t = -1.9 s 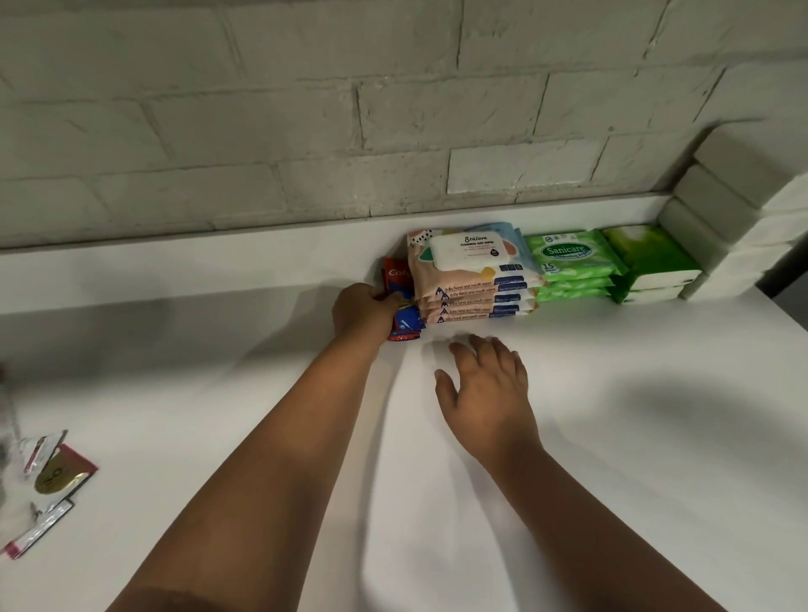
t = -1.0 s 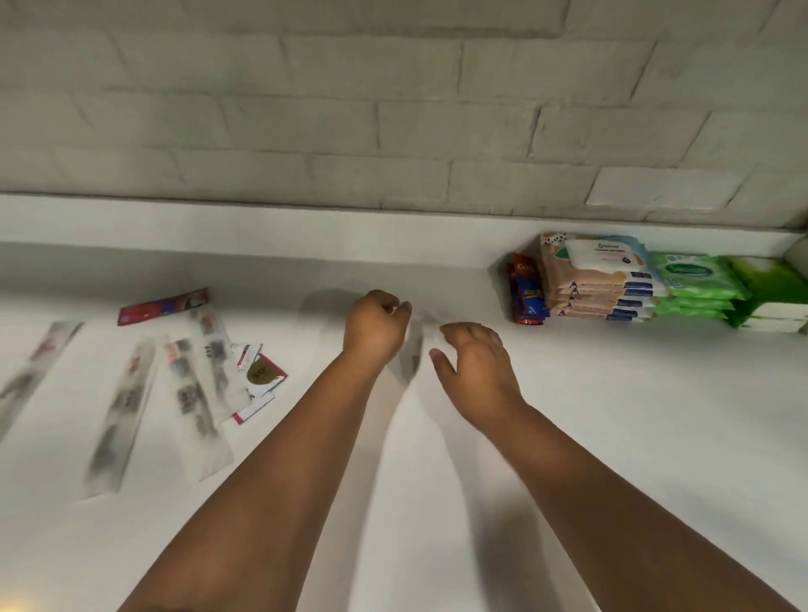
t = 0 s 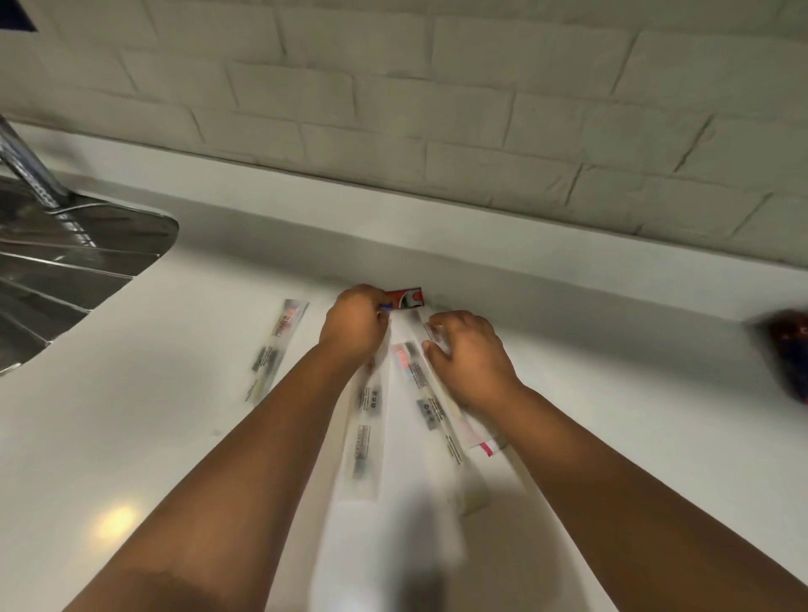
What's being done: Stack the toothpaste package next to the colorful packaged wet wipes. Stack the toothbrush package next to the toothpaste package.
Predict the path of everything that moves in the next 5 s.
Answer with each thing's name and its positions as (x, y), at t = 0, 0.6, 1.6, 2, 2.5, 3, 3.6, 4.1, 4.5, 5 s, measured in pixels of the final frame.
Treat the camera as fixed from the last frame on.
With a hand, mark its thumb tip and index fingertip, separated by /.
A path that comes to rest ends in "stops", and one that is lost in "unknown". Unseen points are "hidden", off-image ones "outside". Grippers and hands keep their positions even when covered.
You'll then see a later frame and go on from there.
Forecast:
red and blue toothpaste sachet: (394, 300) (396, 294) (572, 333) (766, 390) outside stops
toothbrush in translucent wrapper: (367, 423) (367, 423) (367, 423) (367, 423) (367, 423) (367, 423) (367, 423) (367, 423) (367, 423) (374, 400)
left hand: (381, 311)/(388, 302) (378, 298)/(382, 297) (565, 335)/(567, 334) (776, 414)/(759, 391) outside outside outside/(799, 361) (683, 412)/(673, 402) (458, 430)/(458, 414) (380, 442)/(379, 439)
right hand: (427, 340)/(433, 316) (429, 330)/(433, 310) (587, 360)/(590, 368) (790, 420)/(796, 426) outside outside outside (723, 474)/(706, 448) (551, 484)/(531, 457) (447, 482)/(440, 460)

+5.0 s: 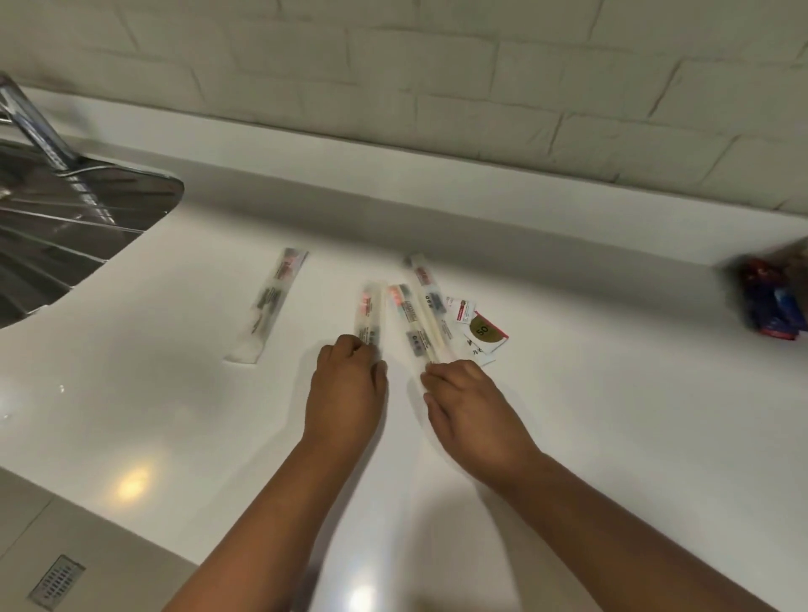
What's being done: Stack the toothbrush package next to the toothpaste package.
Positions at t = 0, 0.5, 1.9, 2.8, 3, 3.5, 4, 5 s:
toothbrush in translucent wrapper: (367, 331) (374, 371) (590, 476) (656, 335) (669, 320) (692, 305) (701, 301) (697, 315)
toothbrush in translucent wrapper: (418, 341) (422, 376) (680, 468) (733, 339) (729, 323) (730, 316) (730, 312) (732, 320)
left hand: (373, 363)/(372, 362) (371, 408)/(380, 398) (602, 529)/(606, 505) (656, 363)/(661, 347) (671, 347)/(673, 335) (694, 330)/(690, 321) (706, 322)/(695, 318) (634, 377)/(628, 374)
right hand: (431, 395)/(425, 379) (442, 426)/(436, 400) (720, 548)/(703, 502) (741, 374)/(719, 364) (741, 391)/(728, 355) (750, 373)/(734, 339) (751, 367)/(734, 336) (686, 395)/(670, 375)

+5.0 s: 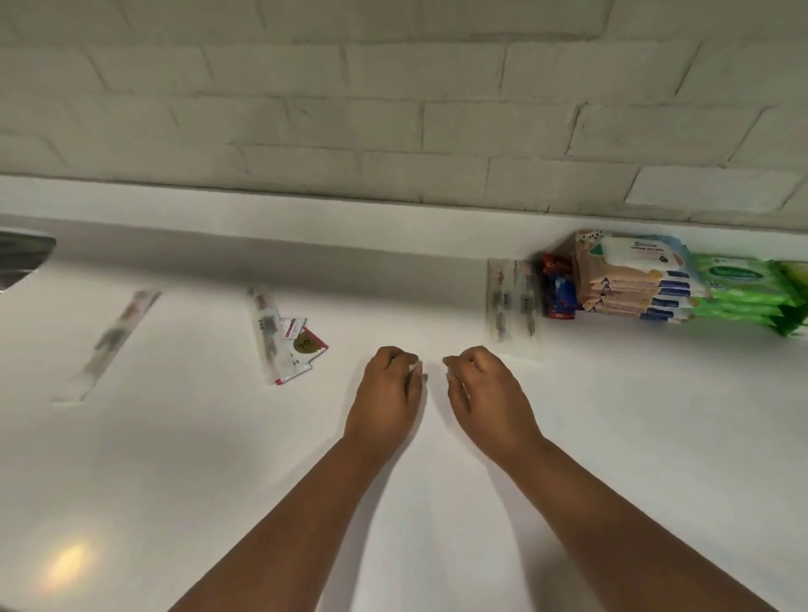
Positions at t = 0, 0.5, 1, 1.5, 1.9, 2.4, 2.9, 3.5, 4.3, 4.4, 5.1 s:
toothbrush in translucent wrapper: (269, 333) (269, 333) (261, 327) (242, 341) (228, 369) (226, 378) (243, 407) (315, 465) (445, 414) (452, 401) (472, 328)
toothbrush in translucent wrapper: (110, 343) (110, 343) (110, 343) (110, 343) (110, 343) (119, 346) (146, 417) (229, 493) (364, 429) (372, 412) (415, 329)
left hand: (414, 367)/(417, 366) (304, 393)/(309, 384) (200, 382)/(204, 370) (200, 378)/(207, 364) (154, 365)/(158, 352) (88, 376)/(102, 376) (118, 454)/(131, 444) (211, 543)/(221, 527) (358, 458)/(361, 441) (368, 439)/(372, 424) (412, 348)/(418, 337)
right hand: (456, 376)/(447, 362) (346, 394)/(337, 385) (262, 356)/(276, 350) (235, 378)/(241, 381) (209, 404)/(221, 393) (208, 416)/(218, 397) (228, 453)/(235, 426) (308, 532)/(314, 496) (433, 477)/(436, 459) (435, 459)/(440, 444) (459, 376)/(459, 362)

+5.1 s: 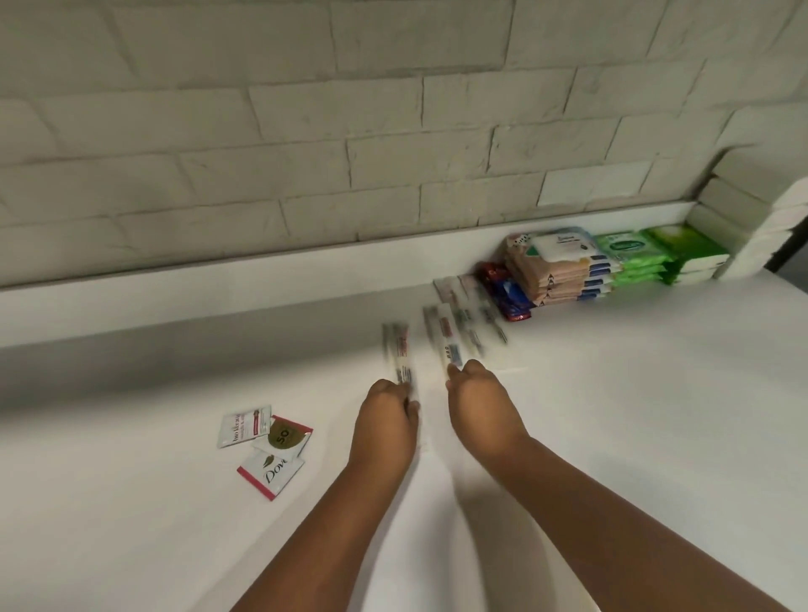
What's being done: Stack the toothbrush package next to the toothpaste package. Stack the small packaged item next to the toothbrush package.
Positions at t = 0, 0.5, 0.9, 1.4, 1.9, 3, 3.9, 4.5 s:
toothbrush in translucent wrapper: (449, 352) (443, 322) (442, 319) (445, 327) stops
toothbrush in translucent wrapper: (403, 374) (410, 343) (412, 336) (420, 324) (421, 322) (420, 331) stops
sachet with gold circle: (287, 437) (287, 437) (287, 437) (287, 437) (287, 437) (280, 432) (350, 447) (411, 459)
white and pink Dove sachet: (271, 469) (271, 469) (271, 469) (271, 469) (271, 469) (284, 465) (303, 474) (363, 478)
left hand: (411, 394)/(408, 380) (417, 363)/(415, 357) (419, 353)/(416, 346) (427, 341)/(421, 330) (432, 338)/(425, 329) (263, 478)/(266, 463) (287, 491)/(294, 474) (349, 483)/(359, 471)
right hand: (460, 406)/(453, 392) (460, 354)/(446, 340) (461, 351)/(448, 337) (477, 344)/(476, 333) (478, 342)/(476, 332) (295, 469)/(280, 431) (372, 458)/(353, 448) (432, 475)/(417, 461)

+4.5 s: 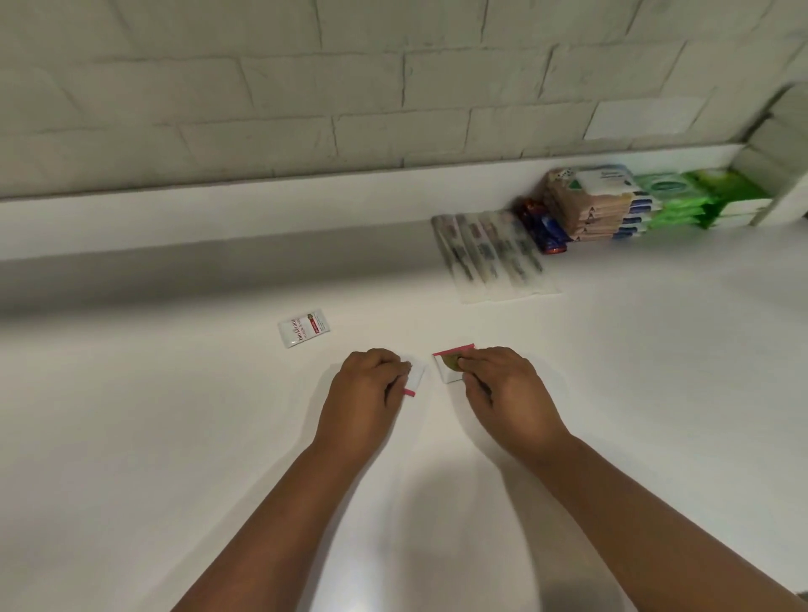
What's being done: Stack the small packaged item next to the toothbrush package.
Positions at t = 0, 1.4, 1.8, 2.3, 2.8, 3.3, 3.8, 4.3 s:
sachet with gold circle: (454, 363) (610, 300) (601, 278) (579, 267) (584, 261) (585, 257) (585, 257) hidden
white and pink Dove sachet: (410, 377) (591, 339) (599, 319) (596, 314) (596, 313) (584, 309) (588, 275) (568, 263)
left hand: (400, 378)/(407, 370) (580, 343)/(589, 332) (583, 324)/(598, 310) (582, 320)/(592, 311) (577, 321)/(593, 307) (592, 324)/(572, 310) (593, 292)/(583, 276) (566, 271)/(567, 273)
right hand: (474, 377)/(460, 366) (622, 316)/(604, 298) (592, 286)/(590, 295) (576, 275)/(568, 274) (586, 262)/(577, 259) (586, 305)/(588, 295) (595, 271)/(597, 273) (575, 257)/(579, 260)

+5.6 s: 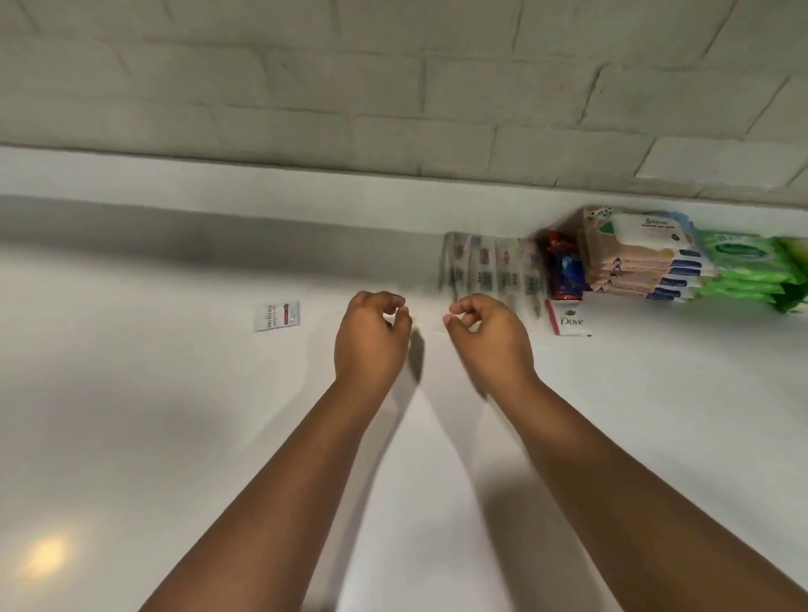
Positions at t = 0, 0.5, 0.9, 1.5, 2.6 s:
small white sachet with red stripe: (278, 315) (278, 315) (277, 316) (309, 318) (574, 312)
left hand: (402, 306)/(406, 302) (251, 320)/(244, 309) (255, 322)/(245, 309) (291, 316)/(283, 305) (558, 321)/(557, 309)
right hand: (450, 314)/(451, 311) (296, 325)/(295, 316) (282, 317)/(288, 301) (317, 311)/(317, 313) (586, 317)/(593, 320)

